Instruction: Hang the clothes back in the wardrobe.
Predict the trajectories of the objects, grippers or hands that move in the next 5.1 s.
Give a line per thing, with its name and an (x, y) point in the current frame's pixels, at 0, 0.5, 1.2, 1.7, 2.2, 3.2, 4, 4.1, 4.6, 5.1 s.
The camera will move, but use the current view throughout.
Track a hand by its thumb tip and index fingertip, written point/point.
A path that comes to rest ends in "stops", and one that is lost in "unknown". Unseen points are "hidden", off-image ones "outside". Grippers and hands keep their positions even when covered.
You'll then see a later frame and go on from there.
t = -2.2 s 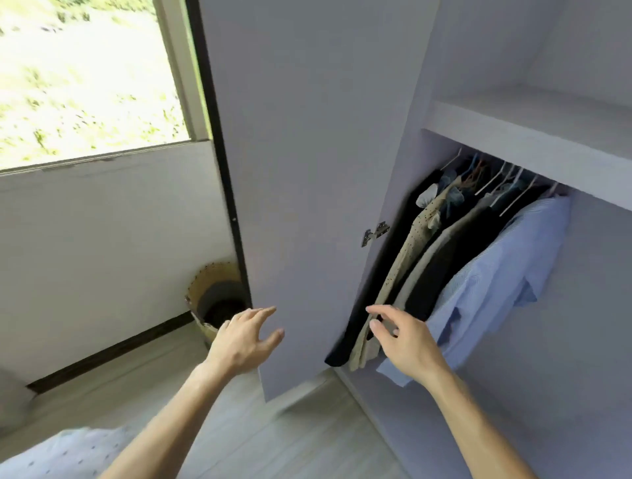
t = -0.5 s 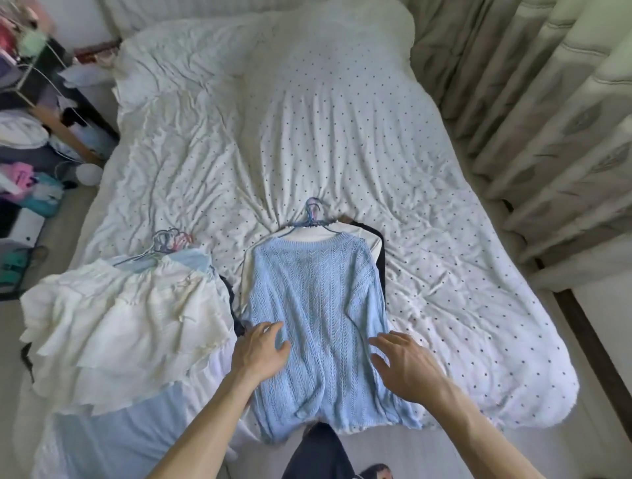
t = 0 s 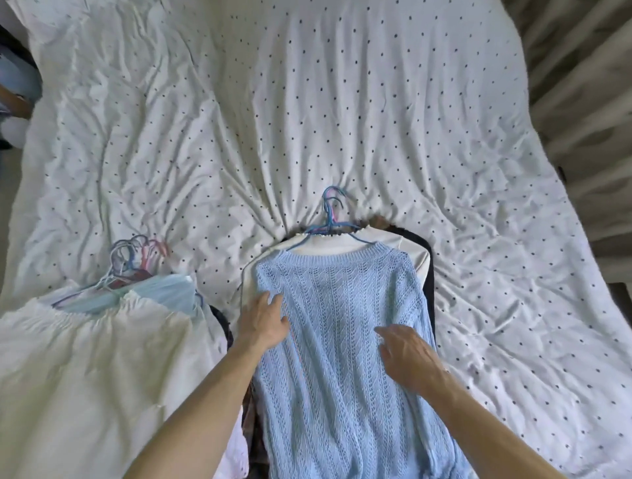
light blue knit sweater on hanger: (341, 365) (330, 353) (354, 384) outside outside hidden hidden hidden hidden hidden
left hand: (286, 315)/(280, 292) (269, 268)/(273, 253) (297, 303)/(295, 310) outside unknown
right hand: (379, 342)/(376, 326) (358, 330)/(365, 299) (376, 342)/(387, 326) outside unknown

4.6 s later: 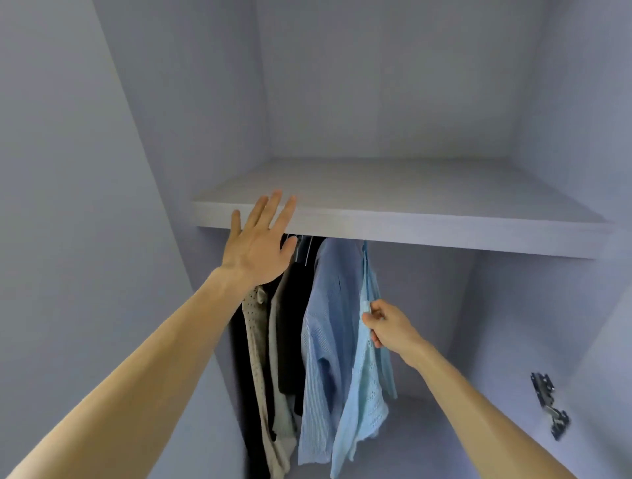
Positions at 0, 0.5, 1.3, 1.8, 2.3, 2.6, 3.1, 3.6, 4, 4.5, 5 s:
light blue knit sweater on hanger: (367, 375) (357, 307) (355, 317) outside stops
left hand: (293, 234)/(290, 193) (307, 227)/(299, 197) (305, 230)/(296, 200) (236, 448)/(223, 401) unknown
right hand: (365, 314)/(365, 318) (351, 277)/(350, 282) (341, 298)/(347, 284) (299, 397)/(288, 378) unknown

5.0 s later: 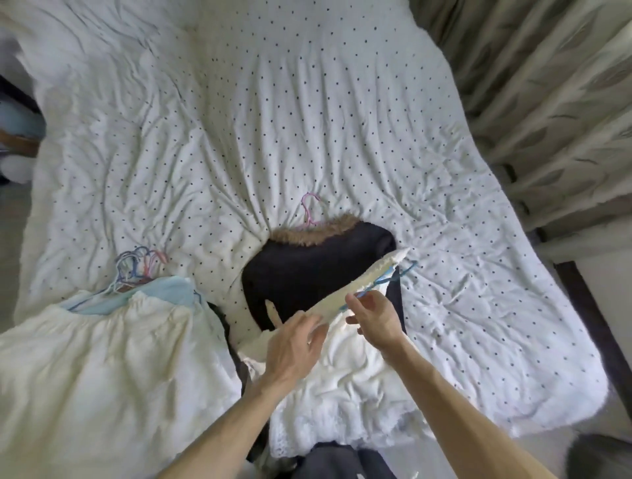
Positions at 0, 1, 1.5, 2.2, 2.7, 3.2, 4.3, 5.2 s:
cream long-sleeved top on hanger: (341, 375) outside outside hidden hidden hidden hidden hidden

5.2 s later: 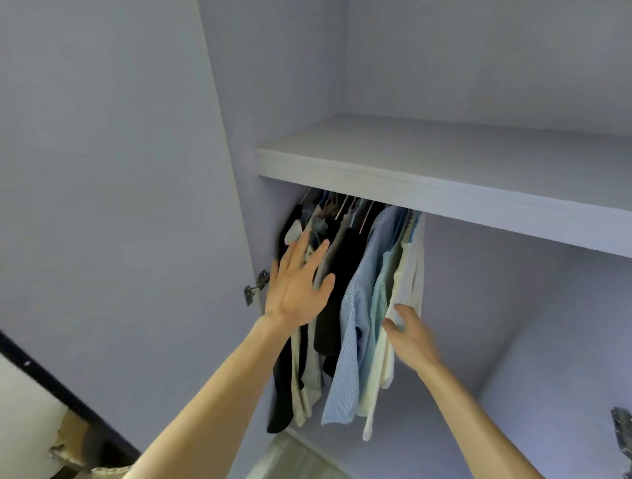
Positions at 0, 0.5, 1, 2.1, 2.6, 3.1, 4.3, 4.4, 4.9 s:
cream long-sleeved top on hanger: (395, 311) (393, 332) stops
left hand: (330, 274)/(324, 238) outside unknown
right hand: (386, 317)/(395, 300) outside unknown

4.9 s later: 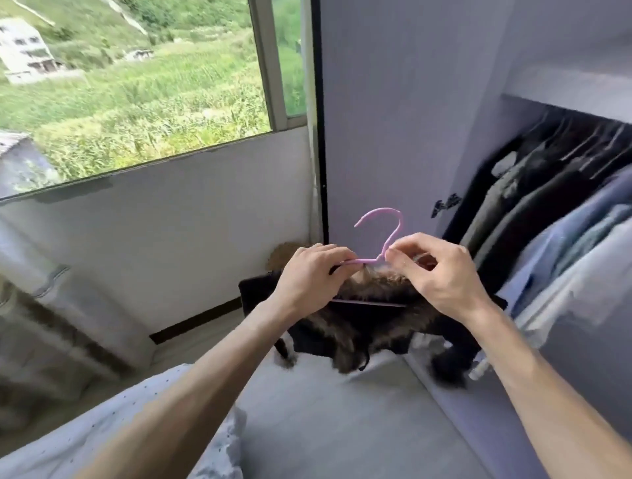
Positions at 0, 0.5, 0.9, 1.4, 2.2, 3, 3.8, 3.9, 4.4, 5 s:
black fur-trimmed top on hanger: (355, 321) (446, 368) (493, 408) (540, 463) outside (629, 283) (630, 271) (589, 292) stops
left hand: (356, 264)/(355, 267) (451, 288)/(461, 287) (495, 312)/(507, 309) (531, 284)/(551, 261) outside outside outside (568, 199)/(580, 159) (315, 351)/(304, 319) outside
right hand: (387, 255)/(388, 257) (557, 381)/(548, 367) (576, 439)/(573, 442) (608, 427)/(602, 441) outside outside (628, 267)/outside (614, 267)/(616, 256) (411, 319)/(400, 308) outside

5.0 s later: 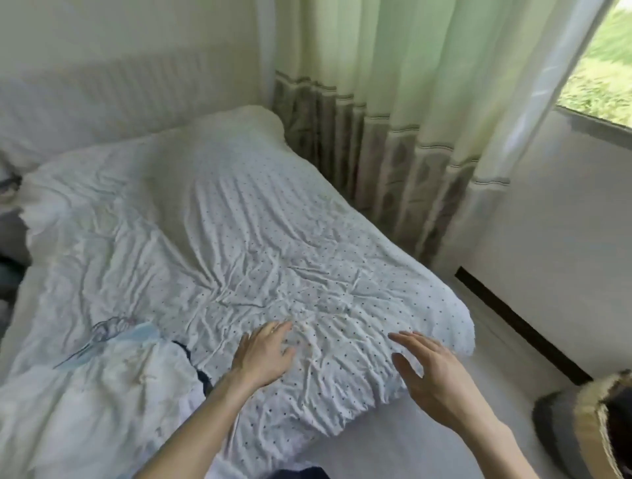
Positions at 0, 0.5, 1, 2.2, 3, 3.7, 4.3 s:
white ruffled garment on hanger: (99, 415) (99, 415) (99, 415) (84, 404) (409, 329) outside outside
left hand: (292, 342)/(289, 316) (143, 427)/(130, 402) (57, 413)/(55, 395) (54, 330)/(45, 340) (408, 292)/(412, 303) outside unknown
right hand: (393, 353)/(388, 332) (263, 368)/(253, 350) (149, 372)/(147, 360) (112, 348)/(132, 325) (450, 315)/(460, 300) outside outside

